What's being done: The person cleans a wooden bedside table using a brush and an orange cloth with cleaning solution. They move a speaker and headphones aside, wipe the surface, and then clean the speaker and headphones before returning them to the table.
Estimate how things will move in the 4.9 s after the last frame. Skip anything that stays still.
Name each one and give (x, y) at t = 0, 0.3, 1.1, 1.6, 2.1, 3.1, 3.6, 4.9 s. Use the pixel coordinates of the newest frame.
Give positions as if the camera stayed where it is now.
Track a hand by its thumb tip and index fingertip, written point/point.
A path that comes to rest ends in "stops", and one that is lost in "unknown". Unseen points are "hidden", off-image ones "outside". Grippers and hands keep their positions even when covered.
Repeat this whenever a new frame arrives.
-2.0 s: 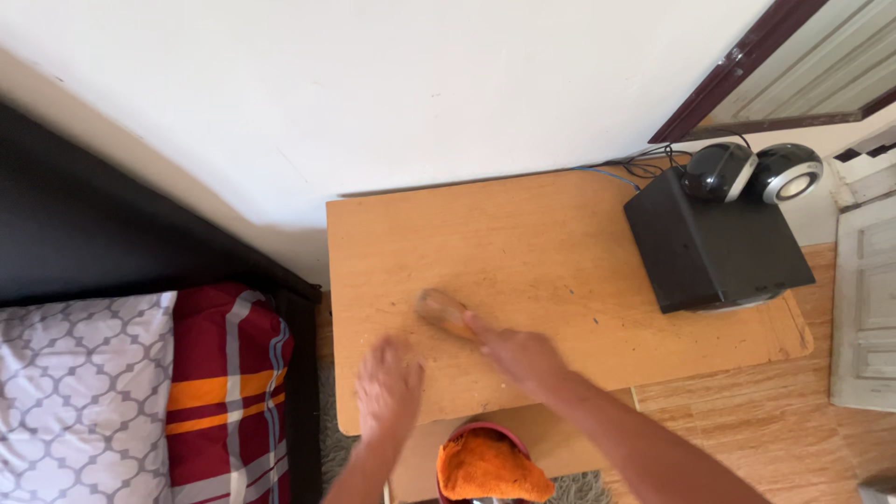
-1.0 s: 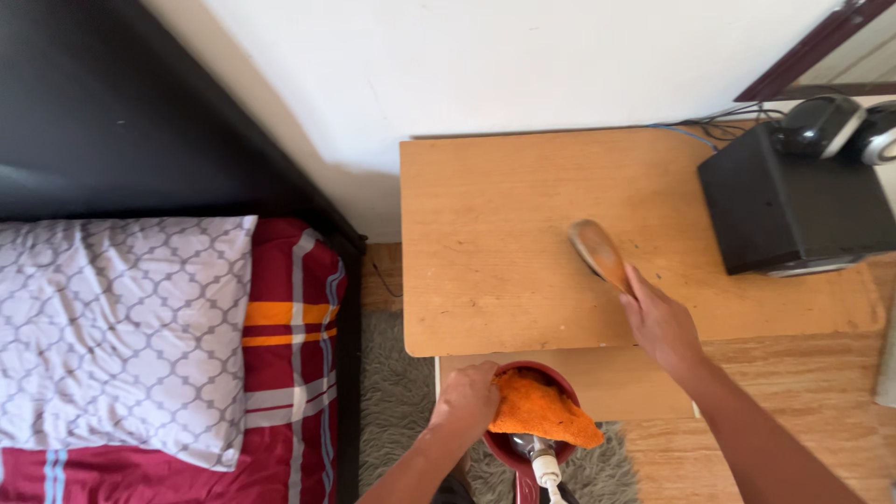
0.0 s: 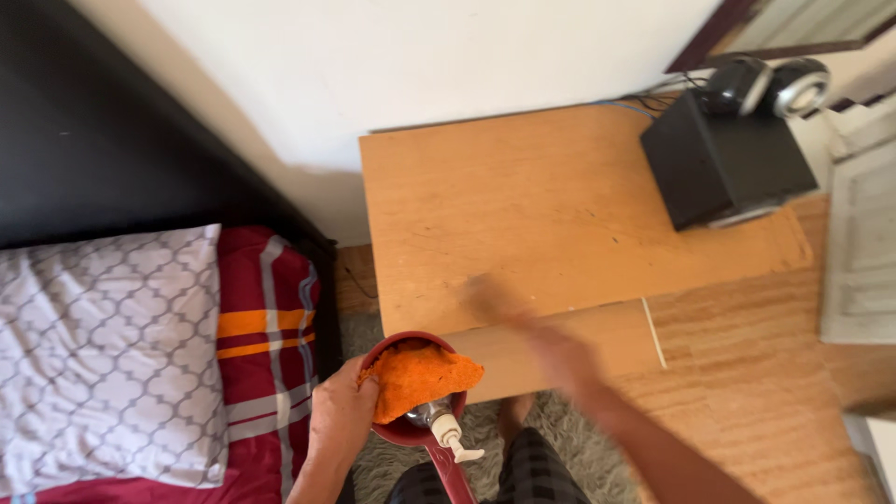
wooden brush: (494, 301) (581, 270) (621, 301) (654, 241) (404, 295) (485, 159) (644, 232) (682, 233)
red plastic dipper: (413, 392) (457, 390) (526, 365) (534, 367) (555, 348) stops
orange cloth: (419, 378) (465, 379) (535, 354) (544, 357) (566, 341) stops
clear pump bottle: (435, 417) (476, 420) (547, 389) (553, 393) (576, 379) stops
left hand: (371, 379)/(376, 356) (416, 370)/(422, 348) (487, 348)/(483, 335) (509, 353)/(484, 339) (464, 356)/(446, 345) (411, 341)/(396, 325) (457, 294)/(443, 277) (603, 259)/(594, 256)
right hand: (537, 336)/(534, 316) (608, 319)/(613, 301) (654, 347)/(655, 309) (667, 281)/(674, 252) (454, 297)/(428, 277) (506, 184)/(502, 164) (664, 270)/(671, 243) (681, 271)/(677, 283)

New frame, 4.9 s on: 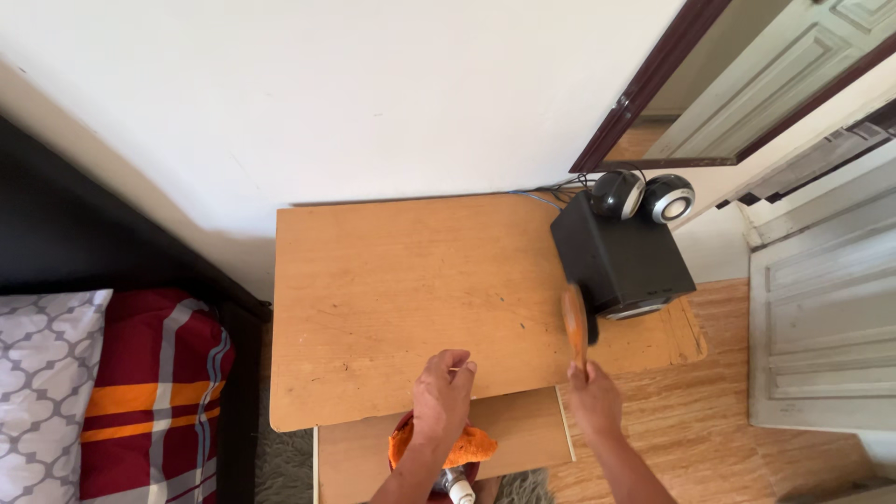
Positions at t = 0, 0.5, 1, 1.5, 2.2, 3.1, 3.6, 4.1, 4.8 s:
wooden brush: (577, 323) (493, 321) (417, 226) (454, 328) (755, 325) (690, 206) (620, 188) (585, 186) (618, 217)
black box speaker with two round mini speakers: (622, 252) (622, 252) (622, 252) (622, 252) (622, 252) (603, 248) (530, 242) (500, 236) (486, 234)
left hand: (468, 363)/(465, 357) (443, 367)/(439, 361) (429, 379)/(426, 373) (414, 371)/(412, 365) (534, 336)/(520, 324) (587, 262)/(559, 243) (507, 254)/(491, 232) (476, 244)/(462, 226) (461, 250)/(445, 242)
right hand: (573, 364)/(574, 375) (523, 351)/(521, 376) (436, 265)/(430, 264) (491, 366)/(491, 375) (717, 361)/(710, 365) (660, 252)/(645, 249) (586, 246)/(569, 241) (567, 248)/(552, 243) (629, 282)/(631, 280)

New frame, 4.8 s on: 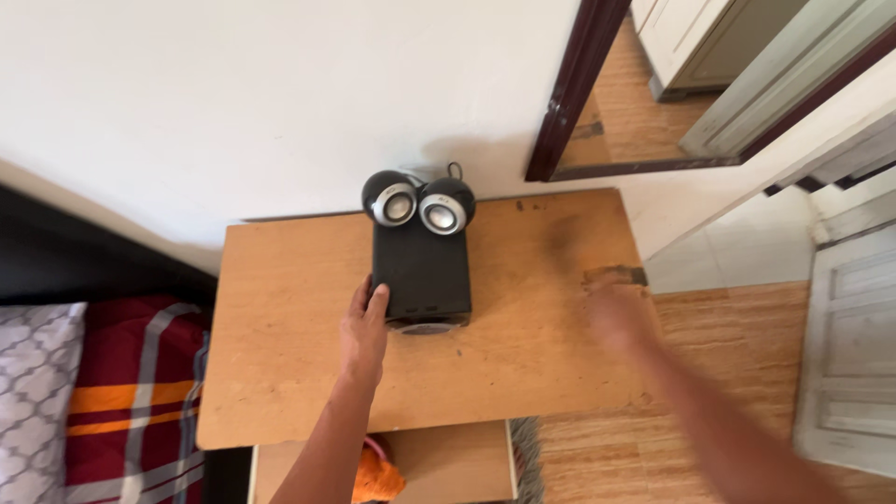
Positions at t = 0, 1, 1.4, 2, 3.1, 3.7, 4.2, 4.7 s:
wooden brush: (568, 249) (636, 306) (530, 244) (631, 251) (621, 343) (575, 422) stops
red plastic dipper: (372, 459) (372, 459) (372, 459) (372, 459) (372, 459) (327, 488) outside outside
orange cloth: (375, 477) (375, 477) (375, 477) (375, 477) (375, 477) (336, 464) (381, 407) (401, 422)
black box speaker with two round mini speakers: (421, 266) (416, 269) (448, 271) (538, 274) (542, 266) stops
left hand: (382, 287)/(376, 275) (378, 272)/(370, 260) (414, 271)/(408, 251) (513, 274)/(487, 254) (324, 422)/(329, 415) (292, 497)/(297, 477) (301, 490)/(315, 457) outside
right hand: (592, 315)/(597, 311) (632, 354)/(628, 362) (519, 289)/(502, 289) (608, 296)/(590, 296) (621, 367)/(641, 350) (360, 498)/(345, 465) (363, 416)/(352, 408) (387, 428)/(379, 403)

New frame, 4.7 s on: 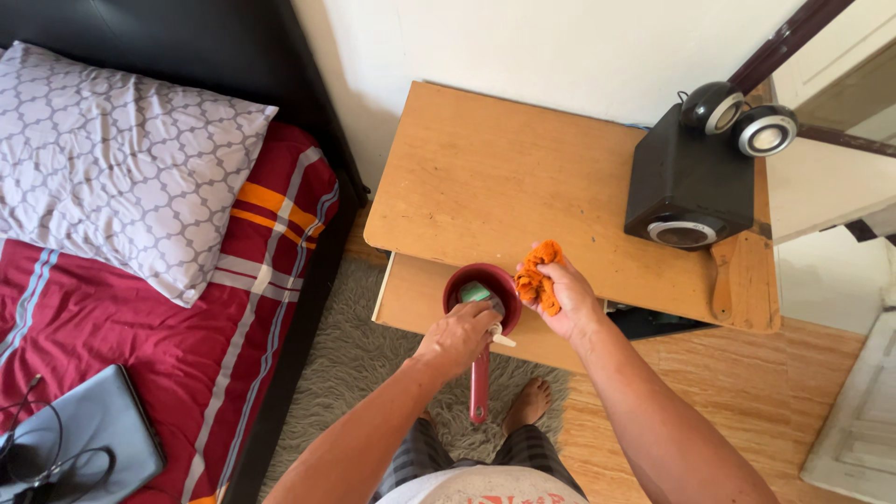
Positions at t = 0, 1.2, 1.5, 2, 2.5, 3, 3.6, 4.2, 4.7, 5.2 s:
clear pump bottle: (483, 305) (489, 303) (492, 304) (488, 313) (495, 307) (497, 308) (495, 313) (492, 313) (494, 302) (465, 308)
left hand: (488, 340)/(499, 319) (498, 293)/(495, 248) (505, 290)/(505, 251) (504, 302)/(514, 259) (515, 287)/(526, 242) (522, 286)/(531, 251) (526, 288)/(533, 251) (526, 290)/(536, 258) (514, 290)/(514, 250) (474, 300)/(476, 266)
right hand: (543, 265)/(537, 247) (561, 260)/(521, 259) (566, 261)/(533, 257) (570, 260)/(539, 253) (570, 253)/(538, 246) (583, 251)/(551, 241) (582, 248)/(550, 241) (569, 255)/(538, 247) (571, 255)/(539, 248) (562, 260)/(540, 257)

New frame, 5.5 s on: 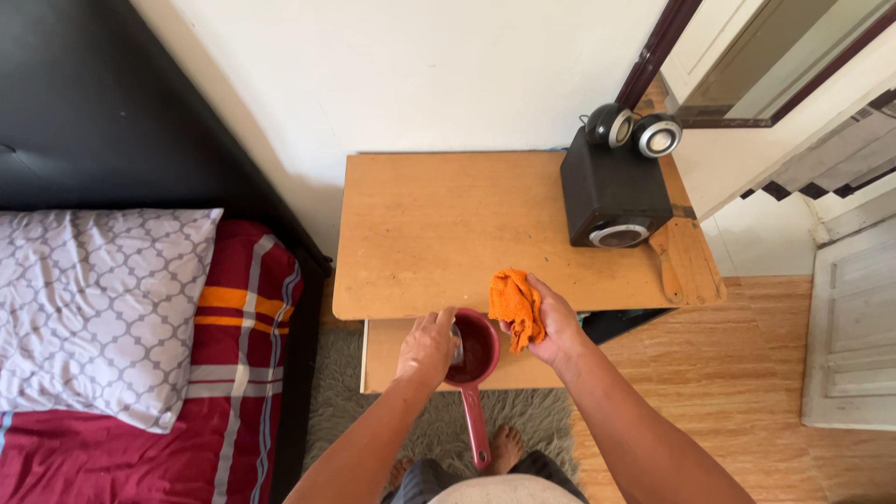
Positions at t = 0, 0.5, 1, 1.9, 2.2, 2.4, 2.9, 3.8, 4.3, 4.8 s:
orange cloth: (517, 307) (524, 285) (575, 274) (533, 243) (515, 232) (516, 243) (489, 183) (361, 197) (486, 187) (357, 183)
left hand: (456, 344)/(452, 310) (527, 278)/(520, 254) (576, 261)/(582, 246) (483, 254)/(487, 249) (436, 259)/(442, 258) (416, 269)/(418, 268) (390, 282)/(382, 260) (382, 269)/(382, 259) (368, 263)/(357, 251) (356, 264)/(356, 254)
right hand: (534, 277)/(511, 282) (536, 262)/(515, 262) (600, 255)/(582, 255) (557, 224)/(533, 227) (525, 221)/(523, 222) (509, 250)/(521, 231) (473, 187)/(492, 169) (367, 216)/(364, 198) (480, 205)/(490, 185) (359, 203)/(358, 181)

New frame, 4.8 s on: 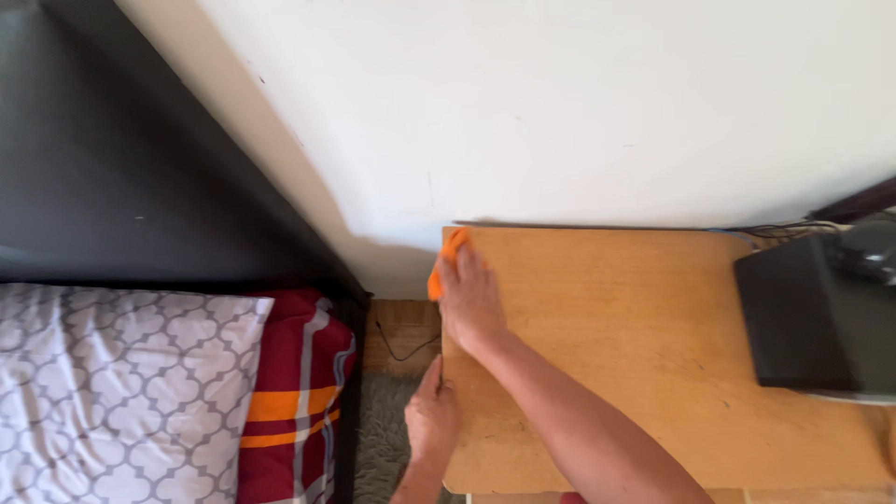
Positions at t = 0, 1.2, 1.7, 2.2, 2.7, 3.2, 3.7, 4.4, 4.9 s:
orange cloth: (447, 260) (477, 322) (634, 275) (693, 276) (559, 254) (477, 249) (459, 388) (607, 317) (494, 397)
left hand: (447, 385)/(439, 359) (445, 377)/(439, 354) (450, 379)/(442, 355) (454, 384)/(444, 357) (454, 388)/(445, 359) (458, 386)/(452, 362) (432, 390)/(444, 366) (452, 365)/(441, 335) (489, 389)/(481, 368)
right hand: (450, 291)/(449, 257) (510, 347)/(496, 330) (620, 282)/(610, 280) (674, 285)/(676, 275) (574, 260)/(559, 272) (490, 269)/(478, 242) (475, 405)/(455, 370) (601, 349)/(602, 317) (497, 418)/(490, 378)

